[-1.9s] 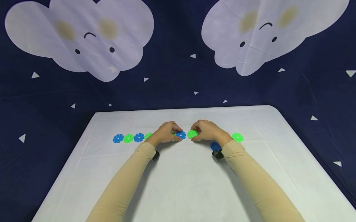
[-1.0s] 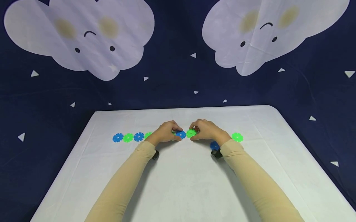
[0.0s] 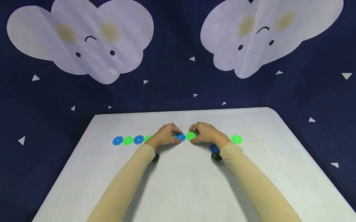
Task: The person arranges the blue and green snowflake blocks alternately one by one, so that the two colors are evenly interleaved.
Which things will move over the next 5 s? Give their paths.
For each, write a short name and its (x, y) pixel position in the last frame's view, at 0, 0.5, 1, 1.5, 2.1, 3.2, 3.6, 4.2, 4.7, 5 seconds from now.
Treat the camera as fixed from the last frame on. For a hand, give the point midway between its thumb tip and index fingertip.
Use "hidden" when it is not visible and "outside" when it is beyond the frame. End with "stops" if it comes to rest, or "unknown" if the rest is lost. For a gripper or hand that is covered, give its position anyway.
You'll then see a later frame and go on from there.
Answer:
left hand: (183, 138) (183, 138) (182, 138) (182, 138) (185, 137) (192, 137) stops
right hand: (191, 138) (191, 138) (191, 137) (191, 137) (201, 135) (217, 148) stops

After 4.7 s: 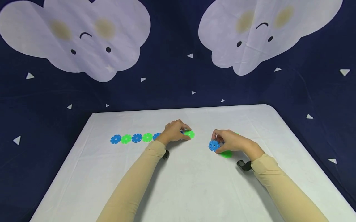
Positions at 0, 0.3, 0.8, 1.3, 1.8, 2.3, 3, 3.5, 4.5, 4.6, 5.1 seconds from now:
blue snowflake block: (214, 146) (214, 145) (214, 146) (212, 139) (206, 134) (202, 132) (200, 133) stops
right hand: (215, 148) (214, 148) (214, 148) (212, 141) (206, 136) (201, 134) (200, 135) (199, 135) (199, 135) (199, 135) (204, 134)

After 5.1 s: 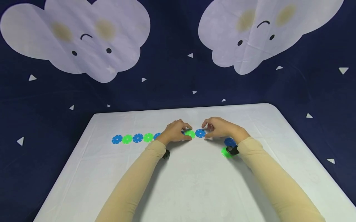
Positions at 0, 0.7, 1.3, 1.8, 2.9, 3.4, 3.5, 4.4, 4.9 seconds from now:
green snowflake block: (226, 152) (226, 152) (227, 151) (227, 152) (228, 152) (228, 152) (227, 152) (221, 133) (218, 133)
left hand: (192, 134) (200, 133) stops
right hand: (204, 133) (222, 145) (226, 153) (226, 154) (226, 155) (227, 155) (226, 154) (220, 135) (217, 134)

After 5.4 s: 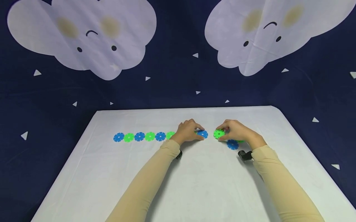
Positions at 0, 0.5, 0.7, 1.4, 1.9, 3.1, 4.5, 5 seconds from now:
left hand: (205, 135) (205, 135) (205, 135) (205, 135) (205, 135) (205, 135) (214, 134) (216, 135)
right hand: (218, 135) (216, 136) (216, 136) (213, 136) (213, 135) (220, 137) (230, 144) (230, 147)

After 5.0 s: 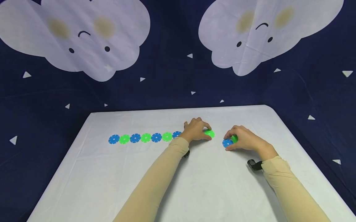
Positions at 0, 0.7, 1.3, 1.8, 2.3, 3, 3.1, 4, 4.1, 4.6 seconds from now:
blue snowflake block: (228, 143) (228, 142) (229, 145) (229, 144) (226, 134) (221, 133) stops
right hand: (226, 146) (226, 145) (229, 147) (229, 146) (226, 136) (221, 134) (220, 134) (219, 135) (219, 135) (227, 136)

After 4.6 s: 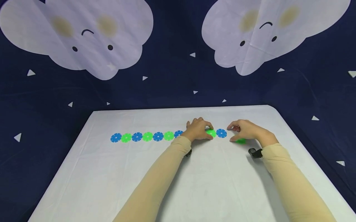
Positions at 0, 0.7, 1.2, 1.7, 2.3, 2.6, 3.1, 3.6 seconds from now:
green snowflake block: (240, 141) (239, 139) (240, 139) (241, 138) (241, 138) (240, 136) (235, 132) (233, 133)
left hand: (213, 135) (214, 135) (214, 135) (216, 134) (221, 133) stops
right hand: (229, 136) (238, 140) (240, 141) (239, 140) (241, 140) (240, 138) (235, 134) (233, 134)

